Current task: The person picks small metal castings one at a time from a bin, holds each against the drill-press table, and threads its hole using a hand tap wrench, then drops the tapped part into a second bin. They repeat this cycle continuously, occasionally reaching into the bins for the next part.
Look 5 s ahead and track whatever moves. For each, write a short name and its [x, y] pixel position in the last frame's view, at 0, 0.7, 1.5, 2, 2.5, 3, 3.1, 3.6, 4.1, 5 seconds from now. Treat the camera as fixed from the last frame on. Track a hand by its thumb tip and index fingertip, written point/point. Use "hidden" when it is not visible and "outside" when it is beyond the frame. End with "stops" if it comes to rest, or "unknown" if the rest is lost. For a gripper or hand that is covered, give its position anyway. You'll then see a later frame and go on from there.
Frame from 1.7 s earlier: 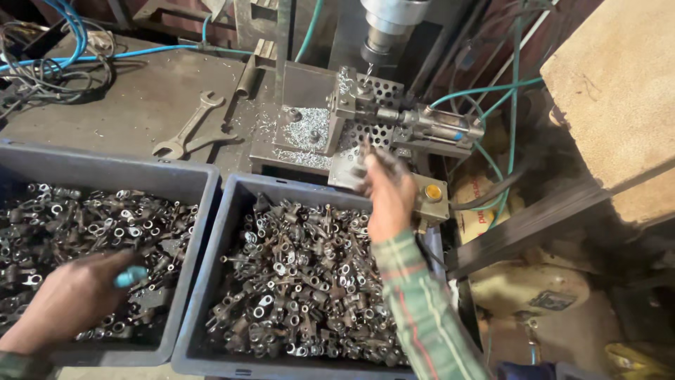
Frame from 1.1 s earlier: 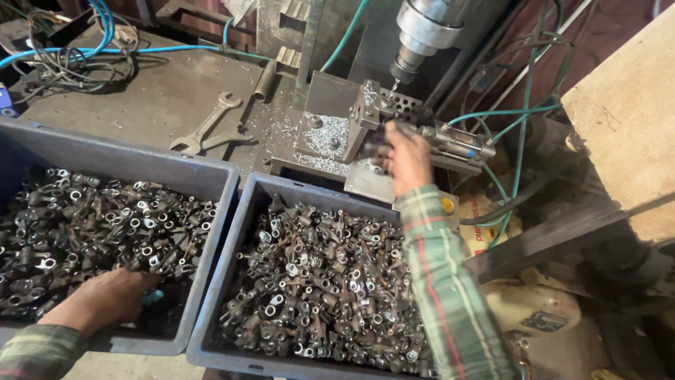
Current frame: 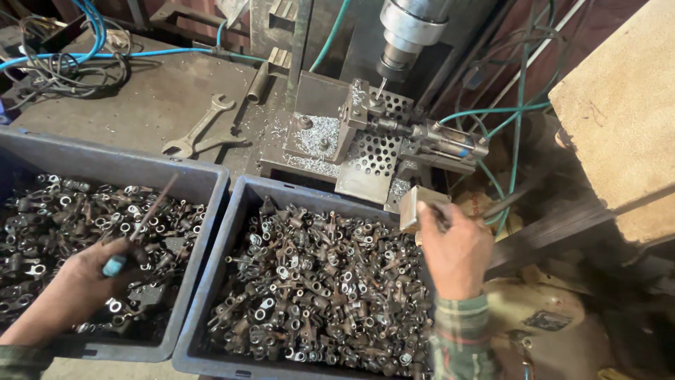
blue-handled screwdriver: [127, 248] [305, 166] [297, 177] [296, 179] [295, 179] [293, 182] [293, 181] [293, 182] [292, 183] [313, 139]
small metal casting: [139, 256] [334, 196] [318, 197] [314, 200] [313, 200] [311, 202] [311, 202] [310, 201] [314, 199] [325, 192]
left hand: [146, 276]/[138, 263] [325, 188]/[322, 176] [302, 195]/[298, 145] [303, 194]/[299, 147] [300, 197]/[299, 149] [301, 194]/[297, 150] [298, 198]/[299, 151] [297, 199]/[298, 150] [301, 197]/[297, 152] [325, 151]/[323, 122]
right hand: [420, 205]/[433, 203] [325, 211]/[322, 194] [318, 215]/[316, 191] [313, 218]/[312, 196] [312, 217]/[310, 196] [311, 218]/[309, 197] [311, 218]/[309, 197] [310, 218]/[308, 196] [313, 214]/[310, 198] [318, 207]/[319, 189]

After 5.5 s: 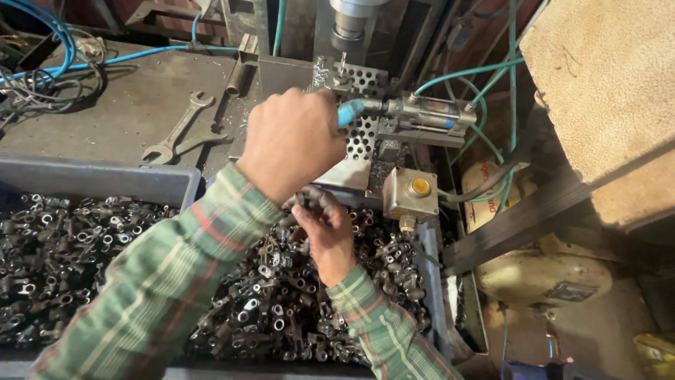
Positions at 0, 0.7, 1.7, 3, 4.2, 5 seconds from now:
blue-handled screwdriver: [348, 111] [148, 192] [166, 297] [136, 273] [275, 198] [280, 199]
small metal casting: [304, 201] [337, 169] [356, 100] [342, 98] stops
left hand: [327, 130]/[320, 123] [172, 204]/[166, 168] [142, 311]/[169, 292] [151, 287]/[147, 271] [297, 214]/[298, 208] [301, 216]/[299, 203]
right hand: [296, 209]/[293, 194] [334, 177]/[338, 159] [366, 93]/[364, 96] [344, 195]/[355, 183] [308, 230]/[312, 199] [325, 214]/[326, 208]

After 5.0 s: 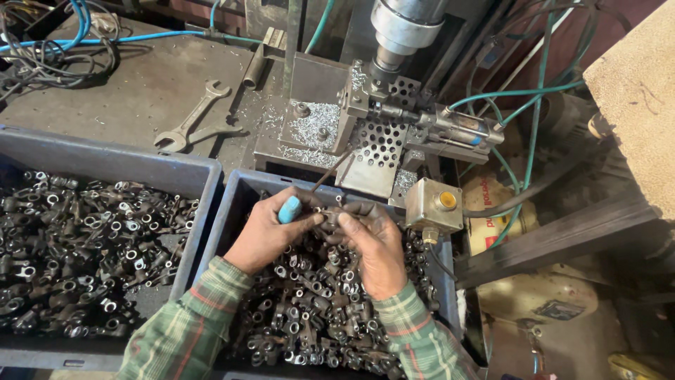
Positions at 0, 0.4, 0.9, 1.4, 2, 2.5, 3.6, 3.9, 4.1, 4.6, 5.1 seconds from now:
blue-handled screwdriver: [299, 202] [294, 198] [294, 199] [295, 200] [303, 186] [358, 102] [281, 155] [112, 262] [142, 269] [149, 277] [155, 284]
small metal casting: [330, 220] [324, 219] [324, 220] [323, 222] [329, 222] [346, 219] [346, 207] [384, 145] [380, 112] [382, 108] [377, 112]
left hand: [319, 220]/[317, 207] [313, 214]/[312, 204] [312, 214]/[312, 203] [312, 217]/[311, 205] [318, 192]/[312, 183] [358, 114]/[348, 106] [297, 175]/[295, 163] [131, 262]/[118, 248] [137, 278]/[133, 266] [152, 287]/[154, 287] [136, 284]/[144, 283]
right hand: [344, 220]/[345, 214] [334, 228]/[335, 216] [332, 231]/[332, 218] [329, 235]/[328, 220] [332, 228]/[330, 218] [330, 223]/[325, 214] [344, 205]/[338, 197] [377, 152]/[378, 143] [384, 107]/[388, 103] [394, 111]/[409, 113] [388, 118]/[383, 117]

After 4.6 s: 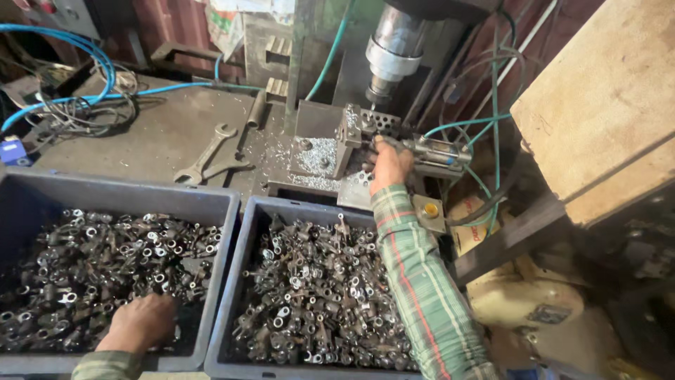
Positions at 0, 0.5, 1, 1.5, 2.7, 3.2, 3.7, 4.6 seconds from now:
blue-handled screwdriver: [165, 303] [170, 310] [164, 314] [152, 291] [310, 211] [291, 211] [296, 219] [294, 216]
small metal casting: hidden hidden hidden hidden [336, 231] [333, 226] [330, 230] [321, 232]
left hand: [166, 313]/[167, 314] [154, 310]/[159, 310] [151, 312]/[158, 309] [154, 293]/[151, 276] [323, 233]/[321, 216] [305, 222]/[305, 193] [312, 225]/[314, 202] [311, 221]/[311, 202]
right hand: [379, 141]/[392, 143] [375, 147]/[371, 146] [412, 218]/[420, 203] [409, 221]/[422, 213] [322, 246]/[333, 214] [337, 238]/[338, 217] [339, 239]/[327, 222] [329, 243]/[320, 228]

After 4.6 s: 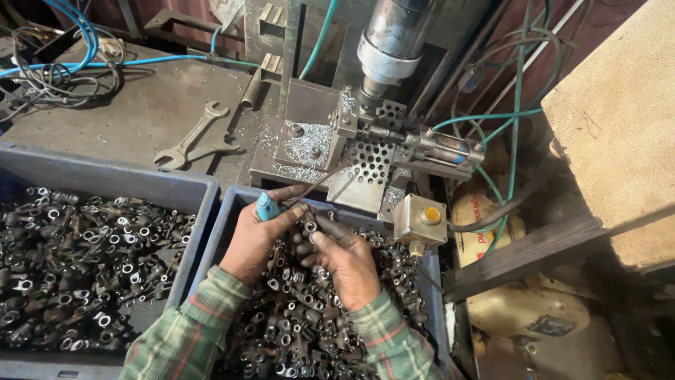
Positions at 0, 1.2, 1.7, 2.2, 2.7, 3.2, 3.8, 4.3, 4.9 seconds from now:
blue-handled screwdriver: [281, 205] [353, 124] [378, 115] [378, 110] [278, 140] [116, 220] [129, 220] [157, 244] [170, 267]
small metal casting: [310, 224] [318, 220] [318, 226] [318, 228] [324, 214] [379, 149] [395, 148] [371, 131] [365, 130]
left hand: [298, 212]/[302, 190] [344, 134]/[335, 129] [360, 124]/[353, 123] [359, 125]/[353, 121] [281, 159]/[280, 147] [134, 223]/[122, 207] [143, 225]/[131, 202] [162, 258]/[167, 240] [151, 279]/[172, 261]
right hand: [318, 237]/[309, 219] [326, 229]/[322, 217] [325, 230]/[323, 217] [327, 228]/[324, 213] [336, 224]/[332, 210] [380, 151]/[379, 144] [400, 148]/[396, 140] [380, 124]/[384, 119] [425, 200]/[437, 199]

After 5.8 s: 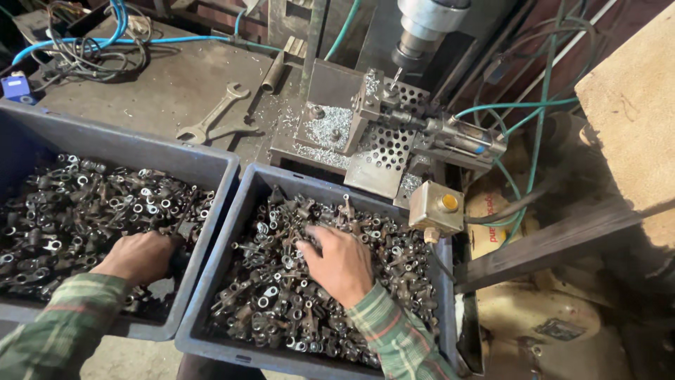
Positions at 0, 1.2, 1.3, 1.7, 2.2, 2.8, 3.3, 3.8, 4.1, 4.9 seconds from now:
blue-handled screwdriver: hidden [290, 200] [294, 208] [279, 200] [288, 206] [287, 206] [287, 207] [288, 208] [288, 207] [310, 167]
small metal casting: hidden [328, 201] [329, 204] [332, 208] [313, 221] [313, 221] [312, 221] [317, 215] stops
left hand: [164, 257]/[173, 249] [312, 216]/[306, 207] [312, 222]/[308, 215] [294, 206]/[288, 199] [299, 215]/[298, 206] [298, 217]/[299, 208] [298, 217]/[297, 208] [302, 219]/[298, 210] [301, 216]/[297, 208] [325, 174]/[313, 163]
right hand: [299, 241]/[308, 225] [335, 215]/[327, 202] [330, 216]/[327, 202] [324, 225]/[322, 209] [309, 236]/[305, 217] [307, 237]/[305, 217] [307, 237]/[305, 218] [313, 233]/[312, 216] [317, 231]/[312, 216] [306, 232]/[306, 217]

